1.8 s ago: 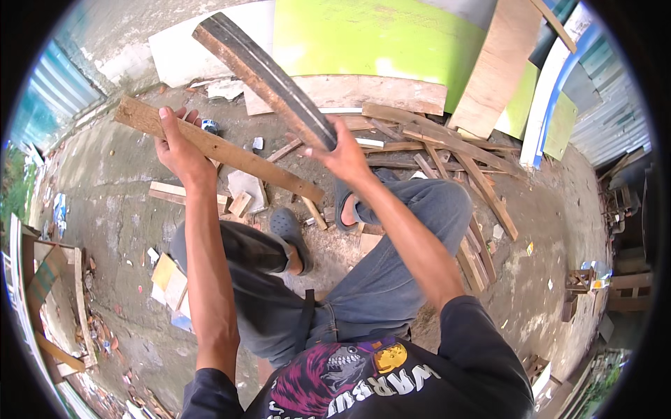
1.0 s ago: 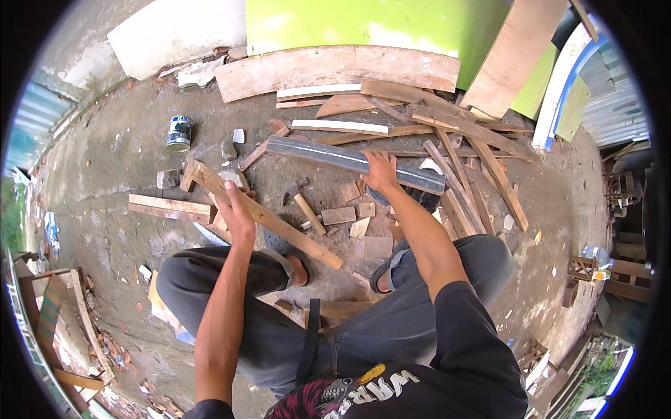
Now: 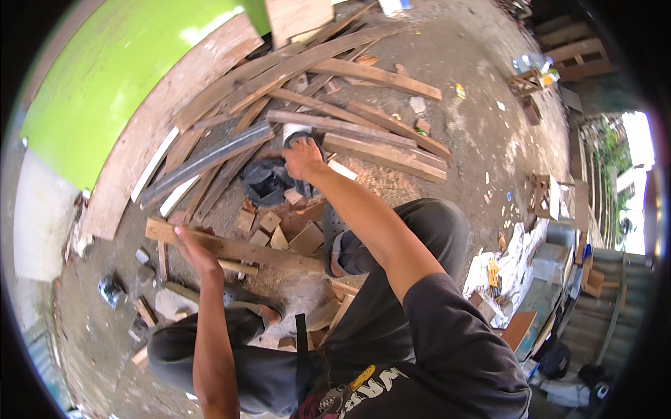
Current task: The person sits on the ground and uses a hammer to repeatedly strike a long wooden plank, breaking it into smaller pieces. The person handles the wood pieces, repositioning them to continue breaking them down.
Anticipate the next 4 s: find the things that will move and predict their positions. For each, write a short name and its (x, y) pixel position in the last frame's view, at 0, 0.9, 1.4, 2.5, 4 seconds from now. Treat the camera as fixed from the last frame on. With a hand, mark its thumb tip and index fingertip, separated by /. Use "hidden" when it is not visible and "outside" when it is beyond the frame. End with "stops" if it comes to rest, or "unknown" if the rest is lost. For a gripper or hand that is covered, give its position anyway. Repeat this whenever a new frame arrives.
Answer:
light brown wooden plank: (236, 249) (409, 243) (381, 202) (286, 190) (311, 204)
left hand: (175, 229)/(190, 225) (469, 213)/(451, 193) (404, 209)/(399, 150) (240, 192)/(243, 210) (294, 178)/(285, 191)
right hand: (289, 167)/(288, 156) (379, 278)/(398, 233) (358, 258)/(382, 219) (343, 239)/(348, 202) (382, 136)/(387, 125)

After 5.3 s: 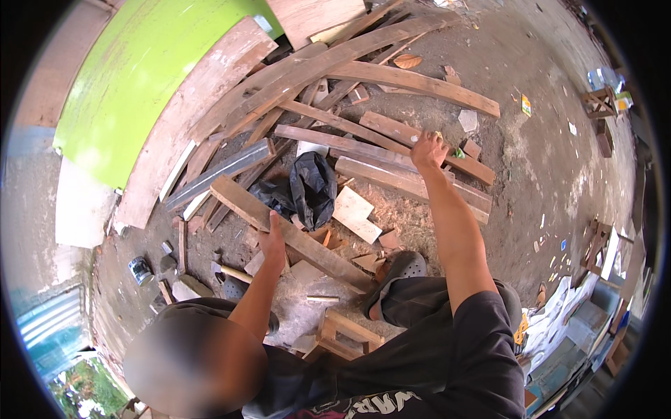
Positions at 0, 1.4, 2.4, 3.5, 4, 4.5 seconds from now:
light brown wooden plank: (291, 235) (256, 239) (269, 234) (256, 239) (250, 250) (257, 257)
long thin dark wooden slat: (320, 65) (379, 94) (486, 148) (430, 107) (327, 40) (324, 31)
left hand: (274, 212)/(269, 217) (232, 232)/(235, 235) (256, 224)/(250, 221) (240, 232)/(239, 230) (230, 242)/(231, 242) (241, 244)/(241, 245)
right hand: (419, 142)/(425, 133) (356, 118)/(361, 122) (482, 213)/(495, 209) (432, 101)/(428, 118) (309, 44)/(313, 42) (387, 109)/(396, 86)

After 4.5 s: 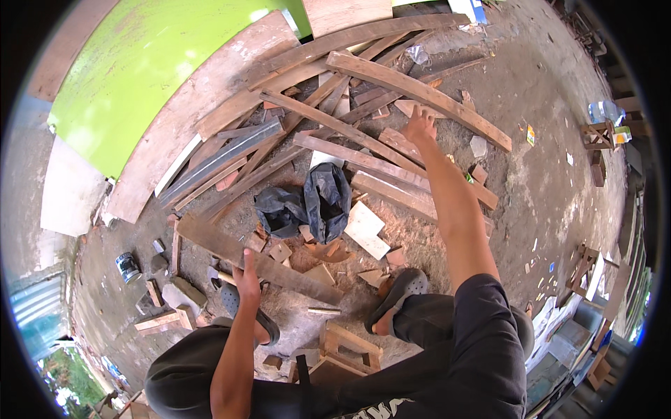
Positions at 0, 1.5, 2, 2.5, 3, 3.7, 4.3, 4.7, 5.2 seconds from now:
light brown wooden plank: (259, 264) (288, 252) (270, 219) stops
thick wooden beam with bent nail: (421, 93) (402, 214) (327, 276) (230, 362) outside (182, 327) (172, 313) (169, 325) (170, 366)
left hand: (247, 251)/(245, 252) (247, 246)/(251, 247) (161, 345)/(161, 287) (179, 414)/(169, 364) (99, 401)/(105, 367) (94, 372)/(98, 316) (137, 326)/(131, 315) (126, 344)/(129, 331) (141, 364)/(150, 351)
right hand: (406, 127)/(418, 105) (350, 241)/(306, 219) (342, 291)/(320, 261) (322, 346)/(307, 307) (342, 323)/(333, 284) (322, 308)/(312, 267) (263, 318)/(240, 282) (241, 337)/(221, 302) (264, 286)/(255, 265)

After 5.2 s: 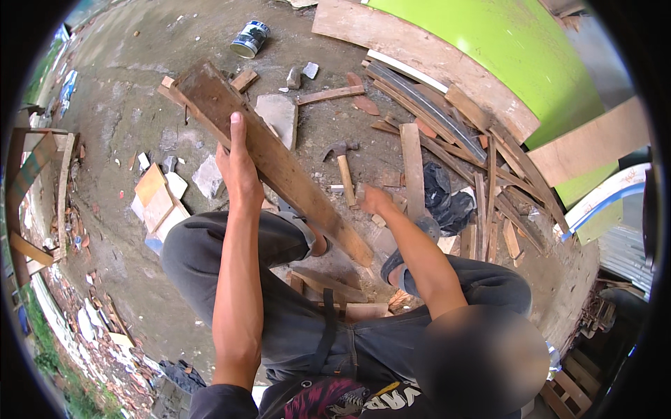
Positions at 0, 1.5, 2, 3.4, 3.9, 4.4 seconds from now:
thick wooden beam with bent nail: (278, 168) (365, 205) (427, 228) (397, 193) (392, 189) (369, 176)
claw hammer with wooden handle: (345, 174) (520, 258) (553, 371) (564, 367) (524, 335) (451, 239)
left hand: (237, 115)/(246, 118) (317, 170)/(368, 145) (421, 213)/(443, 172) (352, 135)/(395, 110) (357, 109)/(398, 100) (323, 102)/(374, 103)
right hand: (357, 205)/(364, 184) (608, 232)/(578, 247) unknown

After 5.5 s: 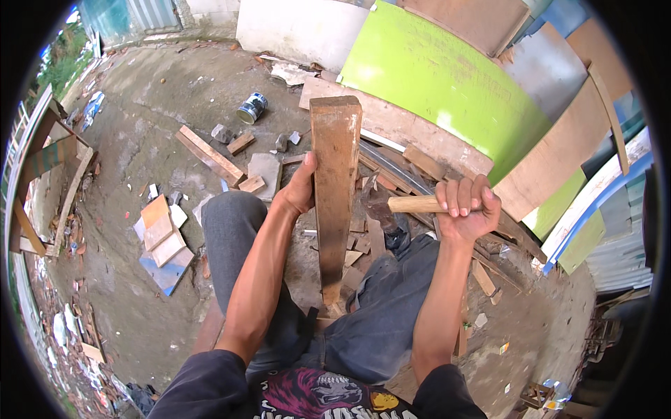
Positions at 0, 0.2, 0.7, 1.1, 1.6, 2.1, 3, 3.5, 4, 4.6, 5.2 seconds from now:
light brown wooden plank: (375, 236) (375, 236) (375, 236) (375, 236) (375, 236) (375, 236) (375, 236) (375, 236) (375, 236) (386, 204) (398, 161)
thick wooden beam with bent nail: (334, 194) (329, 195) (322, 187) (306, 197) (293, 193) (283, 197) (260, 214) (263, 204) (270, 200) (282, 193) (289, 193)
claw hammer with wooden handle: (411, 204) (408, 216) (403, 217) (409, 220) (394, 238) (355, 243) (321, 284) stops
left hand: (300, 155)/(353, 158) (298, 140)/(344, 143) (296, 133)/(330, 139) (293, 139)/(293, 142) (272, 139)/(265, 143) (264, 145)/(259, 147) (205, 170)/(226, 163) (217, 162)/(236, 158) (225, 159)/(244, 153) (249, 150)/(263, 142) (269, 146)/(274, 143)
right hand: (488, 188)/(478, 207) (448, 183)/(449, 203) (411, 181)/(414, 200) (415, 182)/(416, 199) (411, 197)/(410, 210) (344, 236)/(350, 242) (345, 228)/(346, 230) (351, 215)/(352, 213) (388, 233)/(395, 235) (367, 245)/(378, 234) (427, 190)/(396, 178)

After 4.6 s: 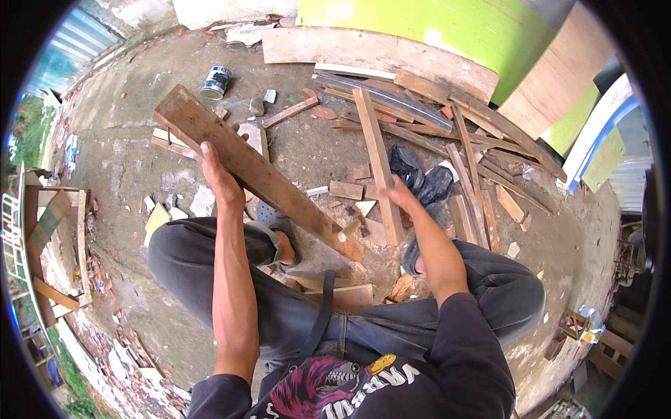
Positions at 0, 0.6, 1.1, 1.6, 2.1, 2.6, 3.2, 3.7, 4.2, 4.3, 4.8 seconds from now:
light brown wooden plank: (377, 166) (395, 98) (359, 88) (329, 109) (343, 130) (324, 131) (301, 163) (299, 179) (290, 181) (288, 182) (269, 183)
thick wooden beam with bent nail: (257, 176) (266, 171) (258, 170) (202, 164) (213, 148) (199, 145) (198, 155) (204, 152) (210, 149) (209, 146) (187, 159)
left hand: (200, 145)/(219, 126) (222, 130)/(233, 121) (224, 127)/(228, 113) (154, 159)/(178, 137) (204, 151)/(216, 136) (215, 154)/(219, 144) (222, 175)/(222, 155) (253, 179)/(238, 152) (268, 198)/(248, 157) (268, 199)/(249, 157) (261, 203)/(247, 174)
right hand: (378, 193)/(389, 177) (431, 129)/(389, 118) (354, 163)/(365, 113) (352, 130)/(320, 118) (377, 117)/(333, 102) (317, 178)/(318, 145) (317, 206)/(311, 174) (306, 215)/(301, 187) (299, 215)/(296, 189) (298, 215)/(295, 189) (292, 215)/(291, 191)

